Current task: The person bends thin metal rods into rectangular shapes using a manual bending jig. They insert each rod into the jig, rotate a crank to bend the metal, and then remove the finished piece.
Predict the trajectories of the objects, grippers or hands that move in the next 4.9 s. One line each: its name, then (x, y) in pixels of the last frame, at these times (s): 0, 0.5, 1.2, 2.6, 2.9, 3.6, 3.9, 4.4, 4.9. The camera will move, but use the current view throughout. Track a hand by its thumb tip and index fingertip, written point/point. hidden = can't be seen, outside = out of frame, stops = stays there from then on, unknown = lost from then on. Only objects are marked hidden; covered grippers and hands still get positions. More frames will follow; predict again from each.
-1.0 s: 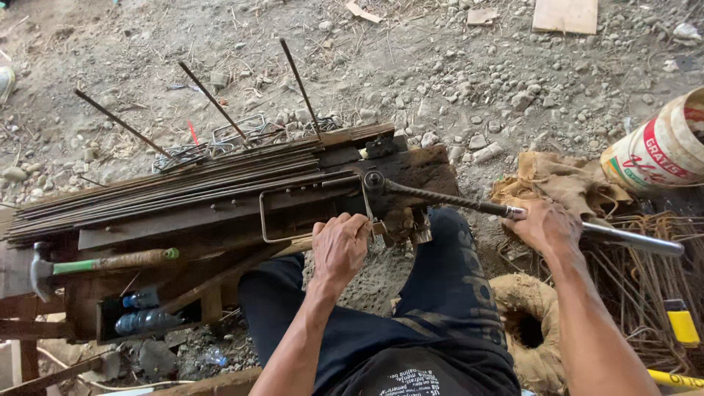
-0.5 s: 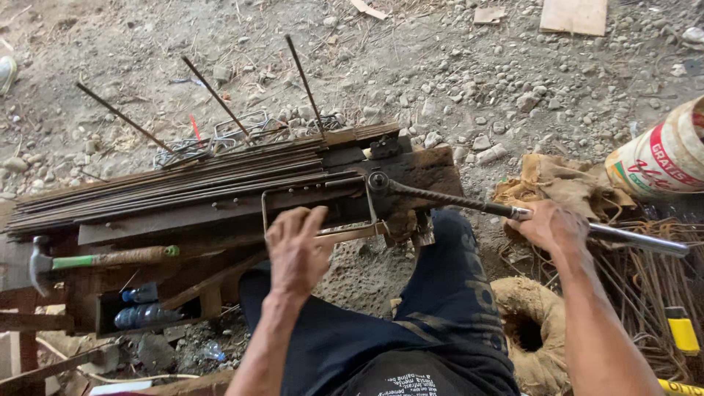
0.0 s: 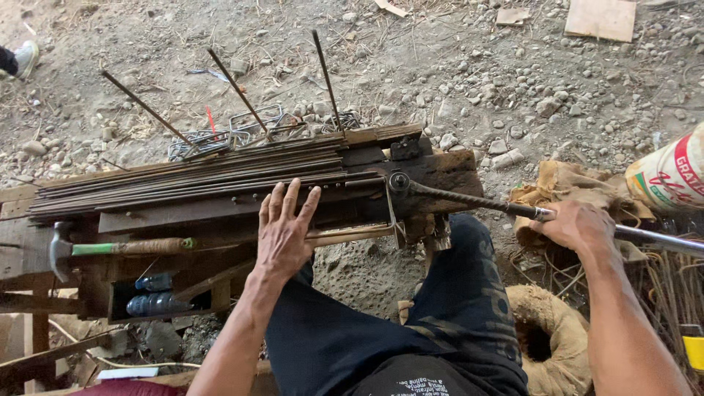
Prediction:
rectangular bent metal rod: (333, 209) (311, 118) (328, 234) (363, 231) stops
metal bending lever with chrome handle: (553, 217) (554, 202) (553, 204) (521, 141) (496, 116) (467, 103) (487, 115) (532, 159) (546, 310)
left hand: (313, 235)/(317, 189) (259, 163)/(274, 158) (384, 294)/(376, 260) (402, 280)/(386, 233) (403, 279)/(386, 235) (401, 280)/(385, 236) (400, 278)/(385, 233) stops
right hand: (529, 224)/(542, 219) (530, 214)/(548, 215) (529, 213)/(559, 203) (508, 137)/(514, 145) (491, 123)/(493, 127) (476, 105)/(460, 98) (481, 122)/(483, 120) (518, 166)/(520, 169) (495, 284)/(517, 300)

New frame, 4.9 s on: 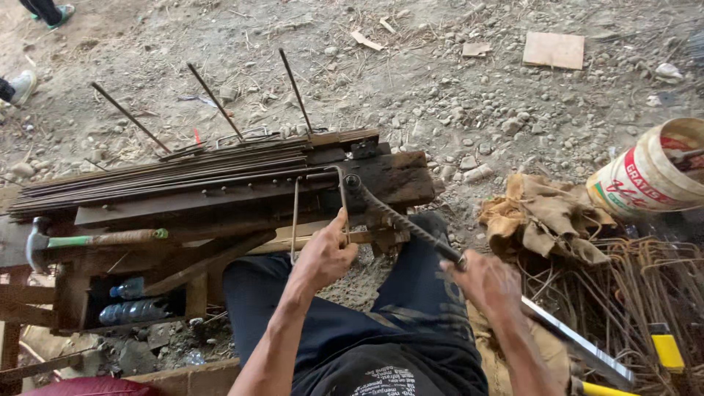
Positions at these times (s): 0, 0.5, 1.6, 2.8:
rectangular bent metal rod: (319, 218) (317, 217) (314, 215) (271, 175)
metal bending lever with chrome handle: (489, 284) (499, 226) (485, 178) (485, 178)
left hand: (352, 253)/(345, 214) (352, 236)/(347, 200) (228, 222)/(238, 208) (240, 274)/(250, 256)
right hand: (445, 264)/(467, 279) (467, 220)/(481, 229) (352, 150)/(343, 175) (307, 138)/(306, 148)

